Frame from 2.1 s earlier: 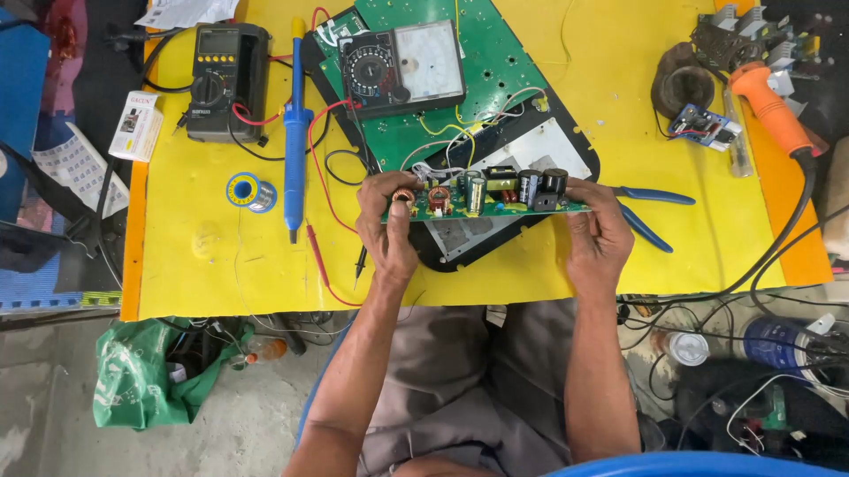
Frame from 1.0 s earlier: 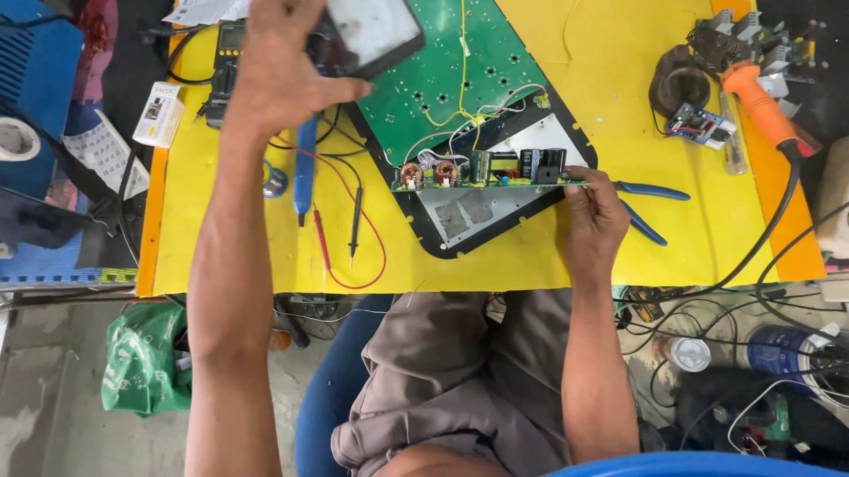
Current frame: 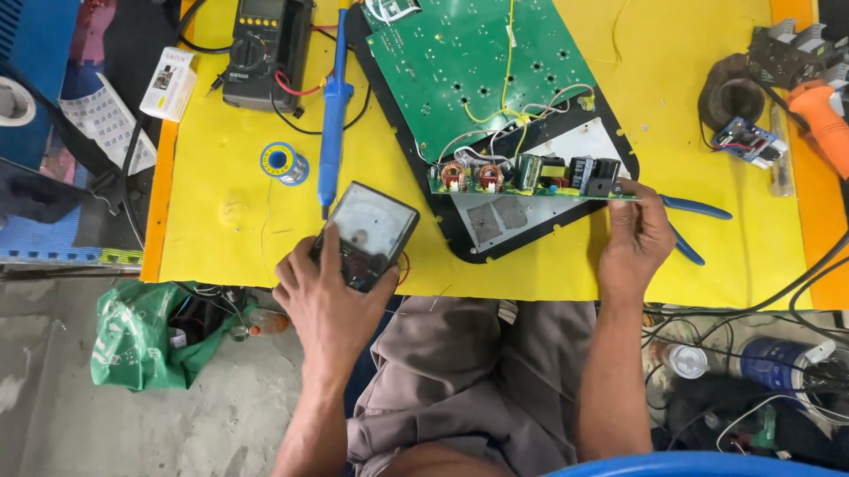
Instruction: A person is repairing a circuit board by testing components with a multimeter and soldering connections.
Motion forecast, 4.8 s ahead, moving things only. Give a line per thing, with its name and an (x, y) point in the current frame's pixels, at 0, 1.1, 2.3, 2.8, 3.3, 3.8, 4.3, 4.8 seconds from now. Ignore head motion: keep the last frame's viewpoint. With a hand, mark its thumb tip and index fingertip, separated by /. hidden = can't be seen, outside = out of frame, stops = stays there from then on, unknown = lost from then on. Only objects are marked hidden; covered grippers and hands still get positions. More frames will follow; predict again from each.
black analog multimeter: (361, 238) (320, 177) stops
narrow green circuit board: (531, 183) (536, 186) (547, 179) (539, 187) (547, 189) stops
left hand: (401, 275)/(332, 229) (446, 197)/(431, 173) (504, 254)/(473, 190) (496, 259)/(433, 182) (495, 253)/(446, 189) (500, 259)/(461, 195) (501, 254)/(460, 193) (503, 251)/(463, 192)
right hand: (626, 197)/(616, 191) (628, 195)/(623, 184) (642, 156)/(628, 147) (643, 170)/(632, 163) (747, 224)/(732, 209) (684, 214)/(684, 196) (788, 206)/(790, 194) (774, 190)/(784, 199)

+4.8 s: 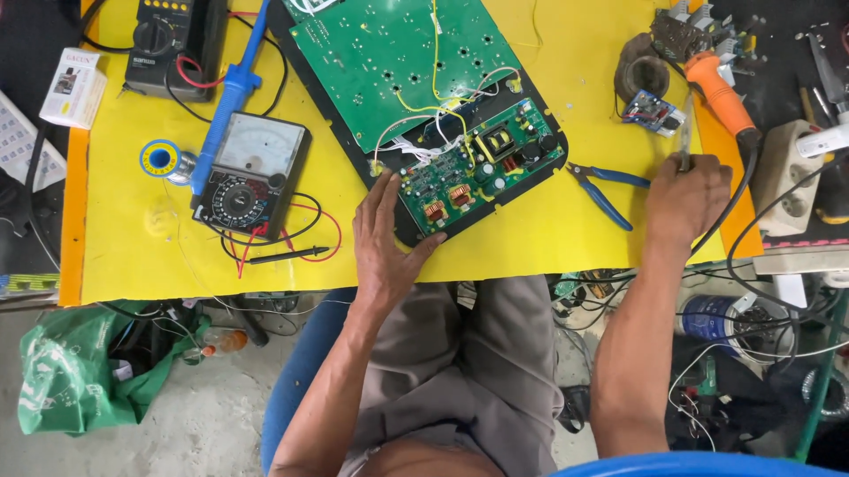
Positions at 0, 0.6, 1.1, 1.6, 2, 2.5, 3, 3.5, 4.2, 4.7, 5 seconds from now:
narrow green circuit board: (479, 168) (479, 168) (479, 168) (478, 167) (473, 158) (474, 136) (481, 142) stops
small blue circuit module with wires: (654, 114) (654, 114) (654, 114) (654, 114) (654, 114) (654, 114) (635, 131) (541, 228) (527, 237) stops
metal tweezers: (686, 130) (667, 146) (651, 138) (591, 117) stops
left hand: (444, 232)/(398, 177) (443, 230)/(394, 176) (442, 230)/(395, 178) (444, 236)/(399, 176) (416, 203)/(394, 160) (399, 99)/(384, 141) (399, 107)/(373, 98) (522, 221)/(523, 192) (516, 207)/(522, 187) (500, 199)/(498, 196) (512, 192)/(503, 195)
right hand: (683, 155)/(693, 162) (662, 171)/(677, 161) (649, 164)/(666, 152) (566, 155)/(556, 143) (573, 138)/(563, 126) (577, 124)/(562, 118) (656, 135)/(659, 122) (558, 210)/(561, 208) (534, 195)/(534, 194) (665, 173)/(674, 152) (737, 135)/(777, 111)

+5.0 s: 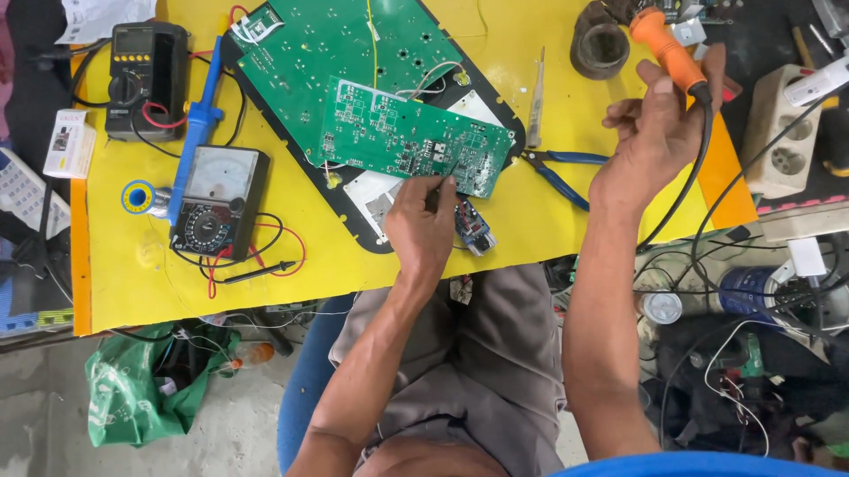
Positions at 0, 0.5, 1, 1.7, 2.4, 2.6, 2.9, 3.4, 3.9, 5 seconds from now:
orange soldering iron: (661, 44) (660, 113) (523, 159) (547, 174) (545, 179) (545, 179) (545, 180) (545, 183) (548, 187) (542, 198)
right hand: (668, 92)/(716, 60) (666, 133)/(663, 142) (501, 193)/(515, 163) (544, 199)/(556, 175) (543, 204)/(553, 181) (542, 205)/(554, 182) (543, 205)/(555, 184) (542, 208)/(553, 186) (540, 208)/(554, 192) (542, 212)/(549, 203)

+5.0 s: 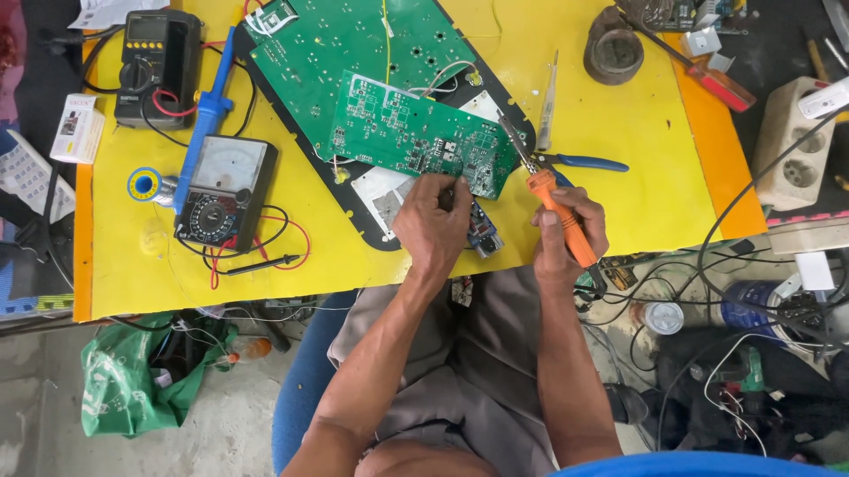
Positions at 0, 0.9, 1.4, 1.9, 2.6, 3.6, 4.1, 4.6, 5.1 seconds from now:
orange soldering iron: (550, 199) (549, 198) (546, 199) (542, 214) (540, 214) (538, 215) (546, 215) (555, 192) (507, 206)
right hand: (552, 212)/(559, 203) (549, 212)/(557, 204) (547, 212)/(556, 205) (549, 210)/(547, 212) (548, 211)/(543, 213) (538, 214)/(541, 215) (557, 214)/(554, 213) (538, 214)/(549, 194) (467, 250)/(493, 203)

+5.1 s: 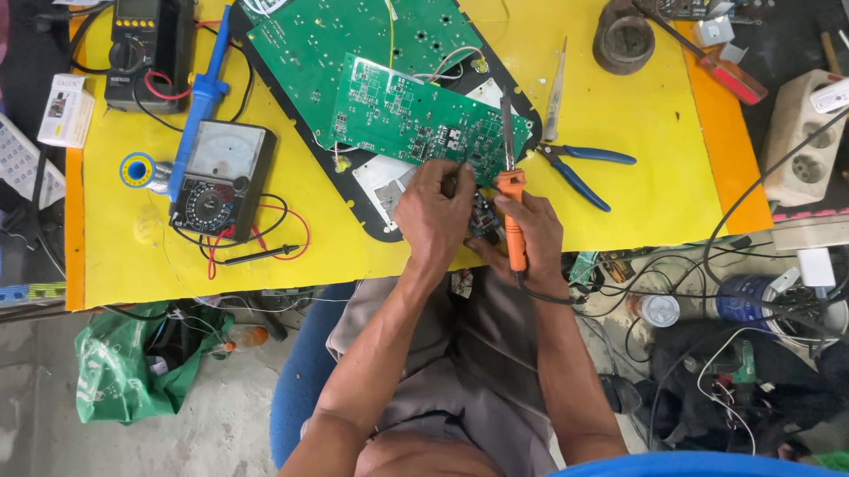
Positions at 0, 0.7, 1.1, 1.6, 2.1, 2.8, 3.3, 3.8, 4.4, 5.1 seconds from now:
orange soldering iron: (512, 199) (516, 202) (532, 201) (531, 201) (539, 223) (556, 212) (547, 220) (490, 170) (534, 214) (549, 190)
small blue circuit module with wires: (484, 217) (480, 214) (487, 218) (488, 216) (479, 223) (476, 226) (479, 226) (464, 213) (492, 232) (490, 235)
left hand: (464, 167)/(460, 175) (455, 226)/(448, 191) (464, 231)/(455, 212) (461, 234)/(461, 236) (469, 223)/(469, 230) (443, 226)/(435, 206) (453, 219)/(464, 204) (441, 219)/(451, 207) (484, 206)/(483, 198) (482, 216)/(486, 199)
right hand: (470, 243)/(498, 196) (481, 233)/(504, 201) (496, 232)/(522, 202) (495, 230)/(522, 200) (512, 247)/(530, 229) (529, 223)/(548, 215) (525, 229)/(532, 218) (467, 198)/(474, 172) (492, 227)/(522, 213) (526, 200)/(541, 194)

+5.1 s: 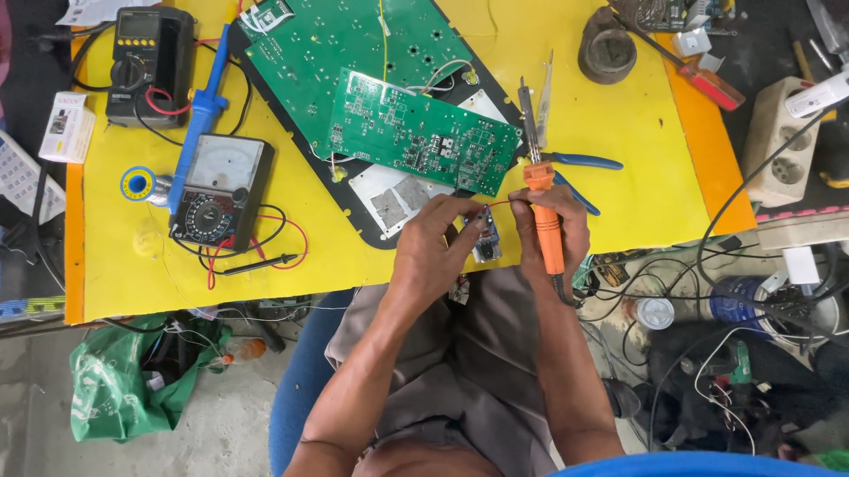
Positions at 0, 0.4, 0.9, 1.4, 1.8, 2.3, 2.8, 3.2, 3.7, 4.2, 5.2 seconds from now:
orange soldering iron: (541, 192) (567, 175) (577, 203) (571, 203) stops
left hand: (477, 219)/(480, 202) (474, 188)/(474, 186) (478, 162)/(478, 171) (469, 173)/(470, 184) (470, 172)/(472, 182) (472, 172)/(474, 179) (476, 160)/(476, 171) (475, 169)/(475, 180) stops
right hand: (519, 203)/(534, 196) (542, 189)/(559, 181) (579, 197)/(579, 198) (566, 198)/(577, 206) (564, 199)/(573, 208) (572, 199)/(581, 203) (579, 199)/(586, 200) (574, 199)/(577, 200) stops

